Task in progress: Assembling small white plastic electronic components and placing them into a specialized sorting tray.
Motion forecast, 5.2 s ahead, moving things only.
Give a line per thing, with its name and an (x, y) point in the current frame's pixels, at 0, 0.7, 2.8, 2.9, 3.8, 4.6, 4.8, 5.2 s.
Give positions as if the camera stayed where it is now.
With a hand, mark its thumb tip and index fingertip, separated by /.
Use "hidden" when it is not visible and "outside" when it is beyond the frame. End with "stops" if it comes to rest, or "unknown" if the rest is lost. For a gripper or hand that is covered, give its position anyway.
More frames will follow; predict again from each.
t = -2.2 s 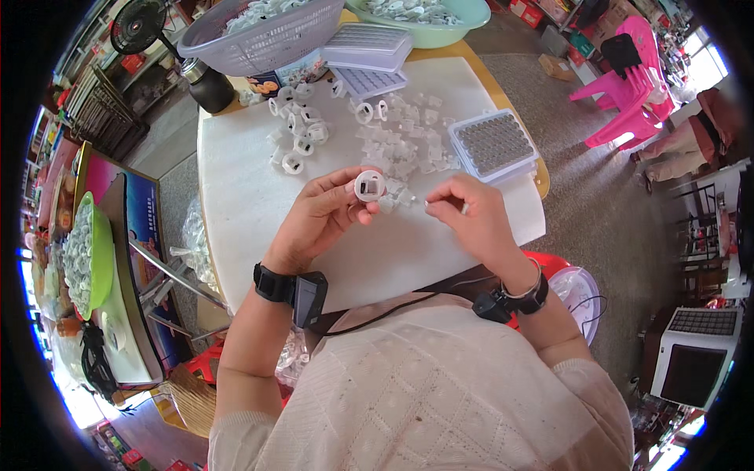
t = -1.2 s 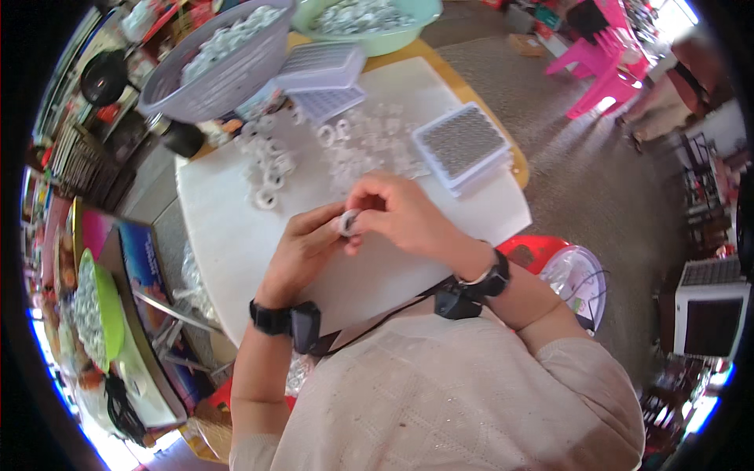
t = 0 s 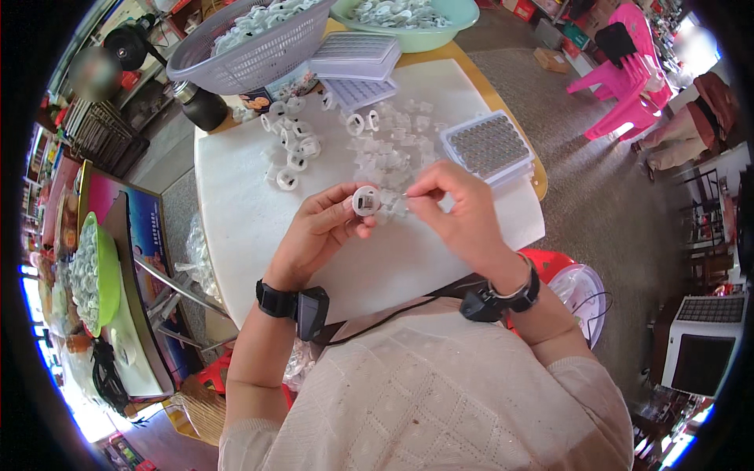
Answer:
white round plastic LED housing: (365, 201) (364, 205) (367, 198) (367, 200) (370, 184) (351, 181) stops
silver button battery: (405, 195) (368, 205) hidden hidden hidden hidden hidden hidden
left hand: (352, 201)/(371, 186) (354, 205)/(372, 189) (355, 196)/(369, 191) (355, 196)/(368, 190) (355, 189)/(372, 179) (334, 182)/(351, 175) stops
right hand: (416, 199)/(418, 194) (376, 204)/(378, 199) (377, 208)/(369, 183) (376, 211)/(367, 184) (385, 181)/(379, 177) (416, 206)/(421, 198) (415, 220)/(411, 211) (428, 214)/(423, 205)

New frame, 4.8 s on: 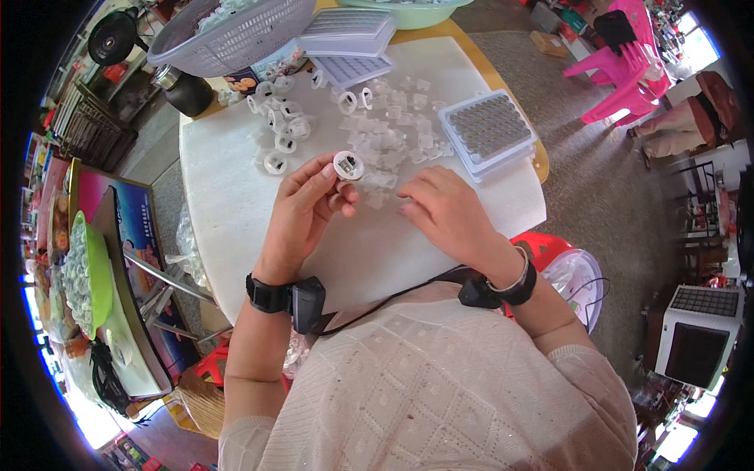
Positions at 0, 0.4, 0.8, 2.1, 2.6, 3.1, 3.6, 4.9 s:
white round plastic LED housing: (348, 166) (349, 167) (357, 174) (364, 182) (366, 180) (364, 174) (362, 182) hidden
small translucent battery cover: (404, 203) (409, 193) (402, 178) (367, 181) (367, 180) (364, 175) (362, 183) hidden
left hand: (328, 167)/(348, 157) (330, 168)/(350, 158) (339, 172)/(361, 164) (345, 178)/(366, 165) (351, 181)/(370, 168) (357, 185)/(359, 162) (356, 192)/(354, 177) (270, 98)/(252, 87)
right hand: (413, 204)/(409, 193) (427, 197)/(421, 188) (420, 184)/(421, 177) (391, 187)/(390, 178) (388, 180)/(386, 168) (378, 180)/(378, 166) (376, 184)/(378, 171) (387, 162)/(379, 156)

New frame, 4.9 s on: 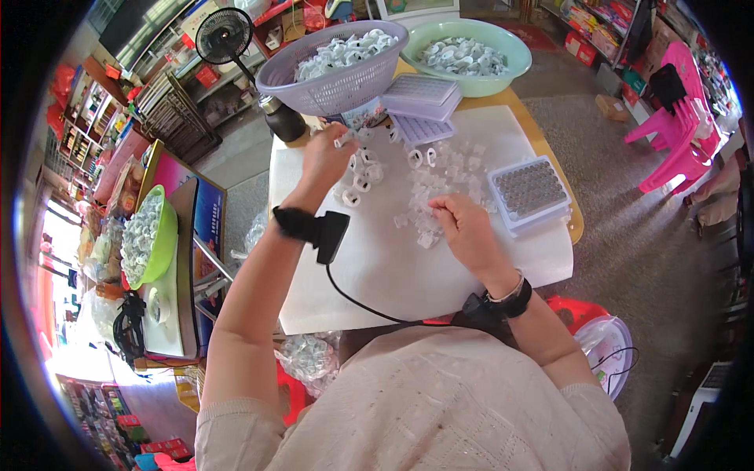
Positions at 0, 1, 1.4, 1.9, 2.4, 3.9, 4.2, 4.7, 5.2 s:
white round plastic LED housing: hidden hidden hidden hidden hidden hidden (343, 172) (335, 192) (355, 254)
pile of white plastic housings: (360, 172) (382, 211) stops
left hand: (357, 142)/(344, 130) (319, 134)/(315, 128) (337, 135)/(323, 124) (320, 134)/(313, 133) (293, 141)/(284, 128) (314, 124)/(310, 124) (351, 153)/(353, 153) (334, 155)/(354, 171) (379, 231)/(382, 235)
right hand: (442, 210)/(437, 205) (442, 216)/(437, 209) (444, 218)/(439, 212) (432, 220)/(428, 213) (408, 224)/(405, 217) (435, 223)/(432, 216) (437, 222)/(434, 216) stops

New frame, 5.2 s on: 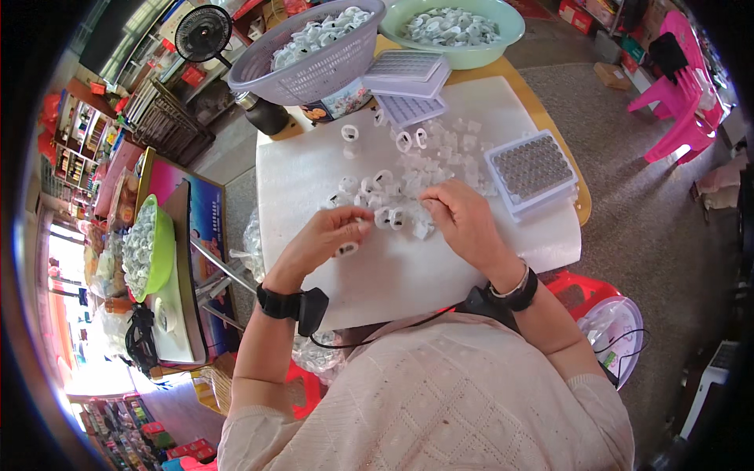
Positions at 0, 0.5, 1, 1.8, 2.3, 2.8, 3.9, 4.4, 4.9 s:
white round plastic LED housing: (345, 248) (377, 270) (366, 211) (423, 196) (420, 173) (424, 179) (440, 200) (443, 211) (440, 200)
silver button battery: hidden hidden hidden hidden hidden (520, 187) (442, 201) hidden hidden
left hand: (367, 222)/(373, 225) (403, 240)/(409, 239) (375, 178)/(391, 186) (411, 165)/(439, 170) (402, 172)/(425, 163) (408, 174)/(430, 167) (427, 189)/(452, 186) (435, 196)/(456, 200) (430, 193)/(452, 196)
right hand: (433, 204)/(429, 198) (431, 203)/(429, 197) (435, 200)/(432, 196) (433, 191)/(428, 183) (494, 160)/(494, 154) (528, 187)/(528, 181) (448, 204)/(455, 199) (444, 212)/(455, 204) (483, 189)/(485, 183)

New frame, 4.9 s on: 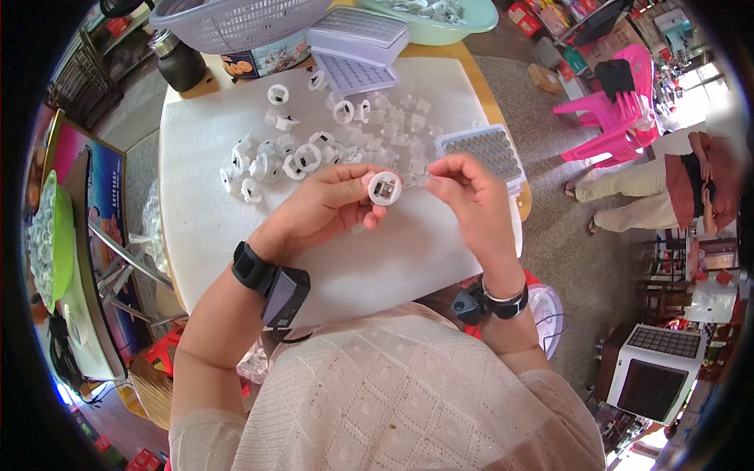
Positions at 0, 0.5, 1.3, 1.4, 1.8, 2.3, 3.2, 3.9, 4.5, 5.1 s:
white round plastic LED housing: (384, 188) (376, 181) (390, 189) (390, 192) (390, 197) (388, 202) (388, 203) (383, 196) (375, 192) (380, 187)
silver button battery: hidden (471, 183) (403, 192) (397, 191) (397, 195) hidden hidden hidden hidden hidden
left hand: (375, 180)/(398, 184) (364, 171)/(389, 170) (376, 184)/(398, 178) (378, 186)/(400, 179) (383, 191)/(402, 186) (383, 194)/(397, 194) (381, 196)/(394, 193) (375, 186)/(388, 186) (371, 189)/(380, 184) (363, 170)/(380, 180)
right hand: (436, 180)/(436, 173) (479, 187)/(479, 181) (415, 200)/(419, 193) (410, 198)/(413, 192) (405, 199)/(408, 188) (401, 206)/(401, 194) (399, 207)/(398, 196) (398, 200)/(394, 177) (389, 201)/(388, 177) (396, 192)/(392, 166)

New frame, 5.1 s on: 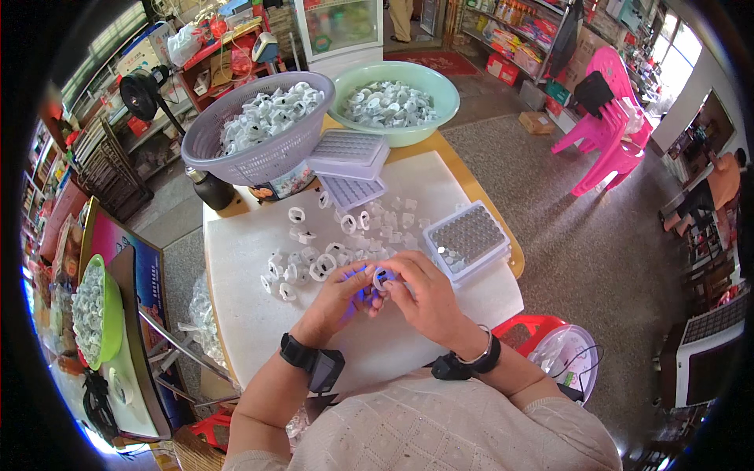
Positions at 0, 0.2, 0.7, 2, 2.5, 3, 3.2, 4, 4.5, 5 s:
white round plastic LED housing: (384, 279) (385, 282) (390, 277) (386, 271) (387, 276) (383, 285) (389, 270) (357, 248) (360, 250) (362, 252)
left hand: (369, 268)/(386, 273) (371, 270)/(386, 282) (377, 275)/(395, 276) (376, 269)/(389, 260) (379, 276)/(390, 264) (369, 270)/(390, 272) (374, 264)/(391, 256) (342, 253)/(357, 239) stops
right hand: (396, 281)/(389, 263) (396, 282)/(388, 267) (403, 271)/(399, 267) (393, 280)/(395, 267) (391, 287)/(393, 273) (395, 278)/(392, 270) (401, 269)/(398, 265) (401, 281)/(393, 272) (400, 282)/(393, 269) (413, 278)/(406, 272)

